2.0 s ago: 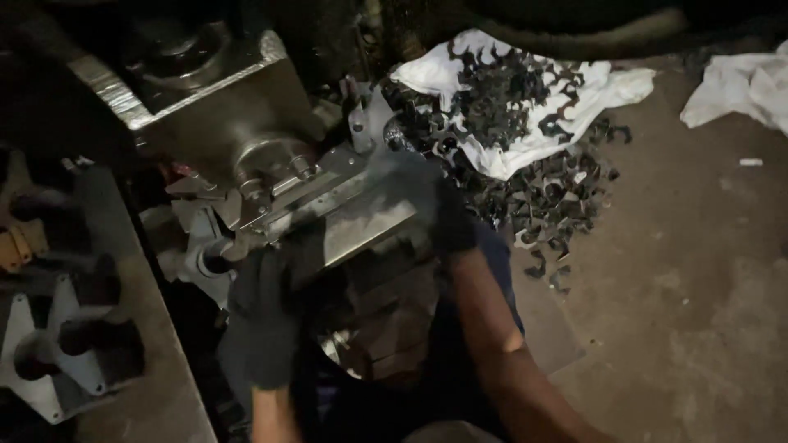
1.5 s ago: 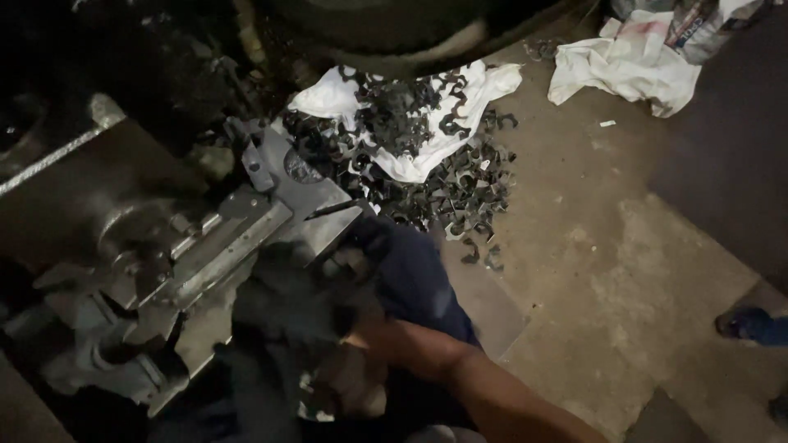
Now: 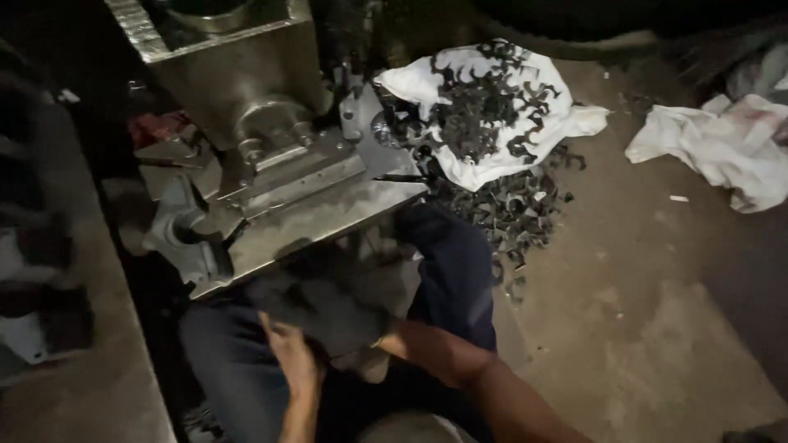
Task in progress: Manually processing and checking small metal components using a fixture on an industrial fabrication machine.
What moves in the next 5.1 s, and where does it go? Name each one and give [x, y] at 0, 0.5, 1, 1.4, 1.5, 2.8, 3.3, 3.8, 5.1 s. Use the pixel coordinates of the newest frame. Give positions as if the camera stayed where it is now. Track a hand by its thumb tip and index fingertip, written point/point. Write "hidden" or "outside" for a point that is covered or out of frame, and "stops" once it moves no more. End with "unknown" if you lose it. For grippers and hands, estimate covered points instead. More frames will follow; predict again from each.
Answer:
black work gloves: [295, 299] [254, 303] [199, 290] [235, 280] [229, 292] [154, 387] hidden hidden hidden
left hand: [301, 323]/[281, 303] [221, 290]/[236, 310] [179, 250]/[185, 266] [239, 279]/[233, 274] [243, 282]/[240, 281] [138, 403]/[130, 414] unknown
right hand: [297, 306]/[286, 292] [292, 330]/[274, 315] [272, 360]/[254, 325] [257, 354]/[250, 305] [247, 350]/[240, 297] [376, 410]/[362, 407] [326, 308]/[315, 314] [292, 318]/[282, 319] [271, 303]/[266, 306]

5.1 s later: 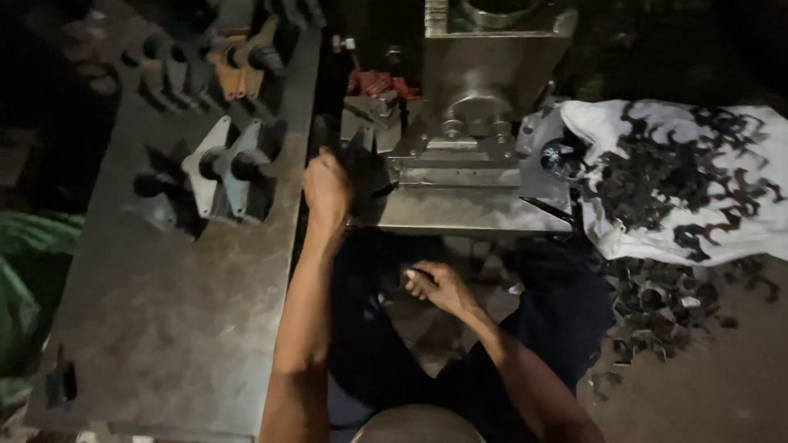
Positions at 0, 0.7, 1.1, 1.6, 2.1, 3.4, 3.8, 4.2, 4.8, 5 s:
gray notched metal plate: [327, 138] [445, 202] [447, 194] [442, 202] [474, 194] [510, 199] [512, 183] hidden hidden hidden
gray notched metal plate: hidden hidden hidden hidden hidden hidden [347, 171] [433, 197] [439, 187] [445, 193]
left hand: [333, 161]/[331, 169] [436, 210]/[440, 231] [442, 224]/[441, 227] [429, 224]/[425, 218] [435, 196]/[444, 173] [357, 191]/[337, 200] [348, 186]/[345, 197] [424, 192]/[421, 205] [428, 194]/[421, 203] [426, 199]/[417, 189]
right hand: [412, 273]/[406, 274] [466, 220]/[464, 239] [467, 212]/[465, 234] [460, 209]/[453, 229] [499, 203]/[481, 196] [492, 225]/[499, 195] [503, 205]/[504, 184] [589, 196]/[558, 197] [456, 197]/[448, 214] [468, 189]/[453, 195]

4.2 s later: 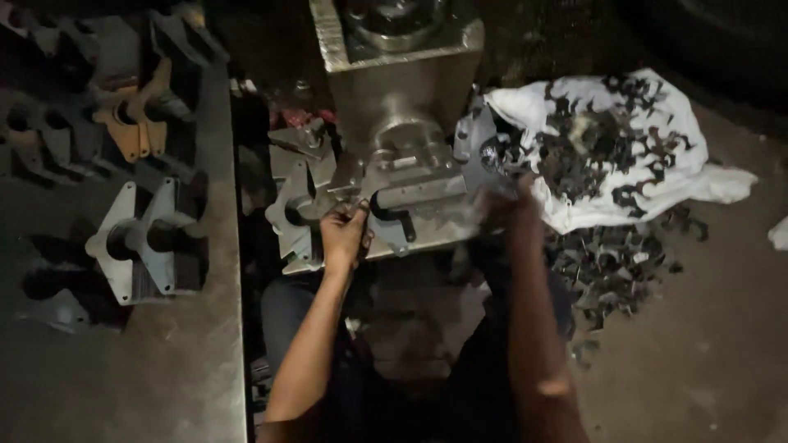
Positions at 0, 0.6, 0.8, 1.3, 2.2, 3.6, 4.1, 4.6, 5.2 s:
gray notched metal plate: [374, 203] [378, 191] [386, 198] [380, 209] [456, 193] hidden hidden hidden hidden
gray notched metal plate: hidden hidden hidden hidden hidden [380, 207] [395, 203] [389, 214] [451, 194]
left hand: [363, 200]/[363, 213] [368, 202]/[363, 211] [367, 208]/[356, 199] [358, 195]/[361, 191] [307, 214]/[282, 224] [368, 186]/[367, 206] [375, 223]/[360, 209] [372, 207]/[369, 208] [329, 220]/[313, 207]
right hand: [524, 176]/[496, 179] [398, 199]/[393, 218] [408, 191]/[394, 199] [436, 201]/[415, 192] [435, 220]/[431, 204] [399, 220]/[393, 232] [425, 197]/[401, 213] [443, 212]/[422, 204] [429, 226]/[423, 212]

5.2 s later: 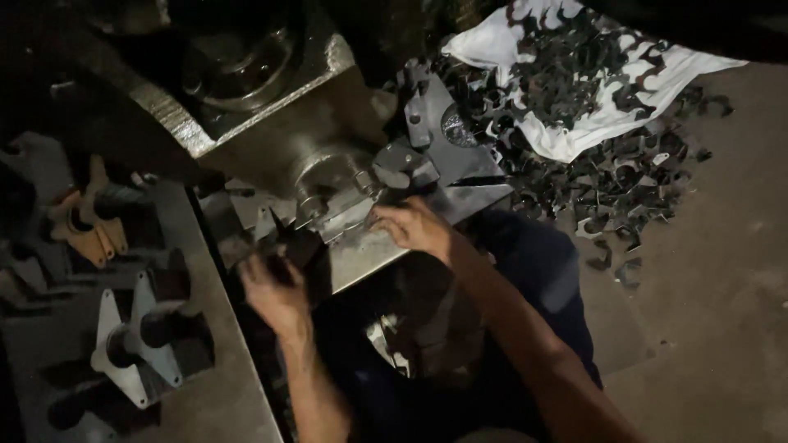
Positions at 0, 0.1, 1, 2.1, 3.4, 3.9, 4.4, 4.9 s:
gray notched metal plate: [394, 181] [395, 179] [392, 153] hidden hidden hidden hidden hidden
gray notched metal plate: hidden hidden [304, 250] [339, 217] [399, 177] [384, 156] hidden hidden
gray notched metal plate: hidden hidden hidden hidden hidden [222, 252] [329, 230] [329, 221]
left hand: [280, 255]/[259, 249] [265, 261]/[231, 261] [296, 253]/[288, 259] [326, 238]/[303, 227] [264, 253]/[242, 265] [243, 260]/[242, 269] [316, 217]/[321, 241] [321, 223]/[327, 241]
right hand: [385, 220]/[373, 209] [384, 218]/[372, 207] [402, 179]/[398, 165] [355, 203]/[349, 224] [383, 209]/[375, 196] [389, 183]/[385, 175] [388, 208]/[389, 205] [355, 229]/[356, 245]

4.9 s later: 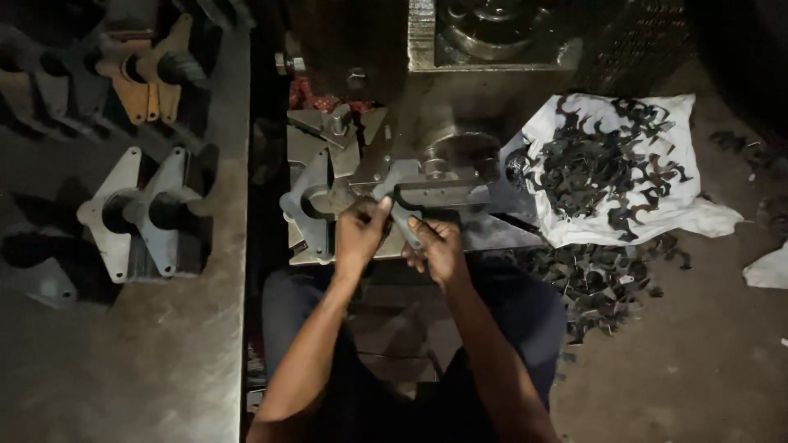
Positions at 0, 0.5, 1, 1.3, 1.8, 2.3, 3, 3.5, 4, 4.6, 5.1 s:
gray notched metal plate: [393, 201] [412, 202] [396, 209] [428, 206] [468, 191] [482, 178] hidden hidden hidden hidden hidden
gray notched metal plate: hidden hidden hidden hidden hidden hidden [386, 208] [396, 204] [423, 196] [450, 198] [466, 197]
left hand: [385, 199]/[381, 218] [389, 218]/[370, 198] [386, 202]/[388, 199] [394, 218]/[397, 209] [310, 217]/[282, 205] [280, 206]/[266, 219] [385, 198]/[379, 213] [387, 203]/[382, 220] [396, 206]/[398, 182] [388, 218]/[384, 202] [309, 216]/[284, 217]
right hand: [414, 219]/[406, 233] [441, 198]/[412, 222] [449, 221]/[435, 215] [434, 226]/[431, 215] [431, 227]/[432, 211] [443, 207]/[469, 174] [481, 200]/[458, 209] [416, 211]/[409, 217] [463, 199]/[433, 209] [433, 226]/[427, 214] [437, 226]/[435, 214]

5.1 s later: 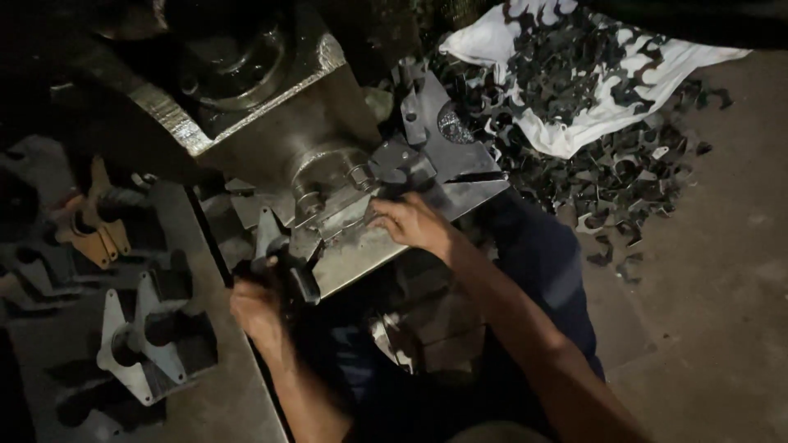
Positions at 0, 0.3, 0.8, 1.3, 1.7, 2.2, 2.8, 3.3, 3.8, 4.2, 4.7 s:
gray notched metal plate: [392, 178] [390, 171] [383, 161] hidden hidden hidden hidden hidden hidden hidden hidden
gray notched metal plate: hidden hidden hidden [238, 252] [315, 240] [310, 214] [330, 200] [331, 219] [365, 188] [371, 171] [364, 170]
left hand: [267, 262]/[249, 272] [266, 258]/[253, 275] [250, 268]/[238, 283] [224, 266]/[216, 263] [300, 233]/[294, 237] [306, 225]/[300, 223] [316, 223]/[298, 202] [316, 230]/[316, 226] [290, 239]/[289, 230] [245, 255]/[211, 263] [229, 260]/[225, 274]
right hand: [378, 218]/[370, 207] [371, 208]/[370, 186] [400, 195]/[379, 169] [407, 185]/[396, 183] [338, 250]/[338, 275] [334, 217]/[343, 234] [353, 184]/[345, 202] [350, 224]/[343, 227] [377, 214]/[364, 201] [370, 207]/[357, 194] [356, 192]/[360, 163]

